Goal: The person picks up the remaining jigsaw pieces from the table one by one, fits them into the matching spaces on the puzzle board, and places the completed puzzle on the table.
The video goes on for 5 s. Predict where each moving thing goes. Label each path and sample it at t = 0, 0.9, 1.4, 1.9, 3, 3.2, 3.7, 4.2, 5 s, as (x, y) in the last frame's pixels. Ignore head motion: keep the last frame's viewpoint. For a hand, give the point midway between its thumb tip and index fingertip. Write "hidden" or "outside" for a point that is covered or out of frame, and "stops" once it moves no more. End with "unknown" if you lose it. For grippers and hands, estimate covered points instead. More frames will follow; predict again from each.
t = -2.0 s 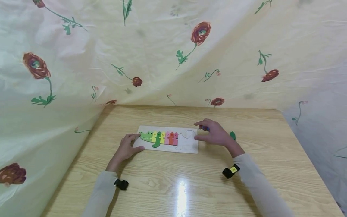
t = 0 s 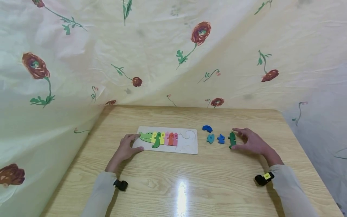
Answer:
dark green leg puzzle piece: (233, 140) (233, 140) (233, 140) (233, 138) (221, 134) (218, 134) (209, 133) (199, 133) (188, 134)
right hand: (238, 138) (237, 140) (238, 140) (238, 139) (225, 135) (222, 135) (213, 134) (202, 134) (191, 136)

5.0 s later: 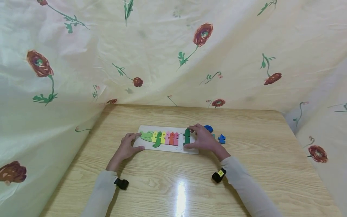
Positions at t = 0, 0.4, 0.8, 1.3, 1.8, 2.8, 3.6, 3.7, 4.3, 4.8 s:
dark green leg puzzle piece: (187, 137) (183, 138) (181, 140) (181, 141) stops
right hand: (191, 138) (187, 139) (185, 141) (184, 142) (183, 143) (183, 143) (188, 140) (189, 140) (206, 137) (221, 135)

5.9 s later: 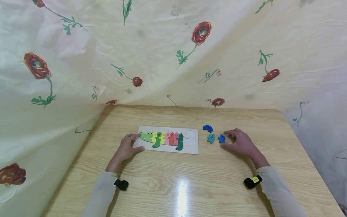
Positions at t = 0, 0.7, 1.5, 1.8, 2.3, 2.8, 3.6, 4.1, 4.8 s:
small blue puzzle piece: (222, 139) (222, 138) (222, 137) (220, 136) (213, 135) (204, 136) (192, 138) (187, 139) (185, 141)
right hand: (228, 139) (228, 140) (228, 139) (227, 138) (219, 136) (210, 138) (198, 140) (193, 140) (191, 143)

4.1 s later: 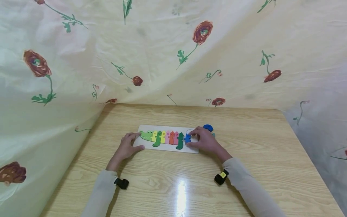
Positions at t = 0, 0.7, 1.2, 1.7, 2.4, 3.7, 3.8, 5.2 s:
right hand: (193, 140) (191, 143) (191, 144) (192, 143) (202, 138) (218, 140) stops

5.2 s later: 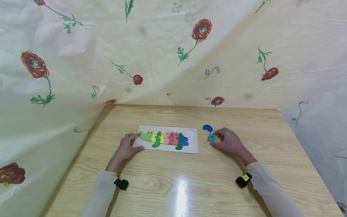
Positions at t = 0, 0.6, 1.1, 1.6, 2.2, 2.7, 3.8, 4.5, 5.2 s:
light blue puzzle piece: (211, 137) (212, 134) (209, 132) (202, 133) (196, 135) (194, 137) (192, 138) stops
right hand: (218, 139) (219, 136) (216, 134) (209, 135) (202, 137) (200, 139) (199, 140) (199, 140) (204, 138)

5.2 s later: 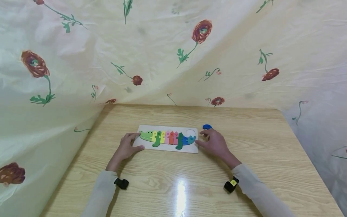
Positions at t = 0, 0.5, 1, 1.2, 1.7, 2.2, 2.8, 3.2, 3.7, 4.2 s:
right hand: (204, 138) (211, 131) (215, 126) (214, 126) (214, 128) (215, 129) (214, 129) (215, 130) (216, 129) (216, 126)

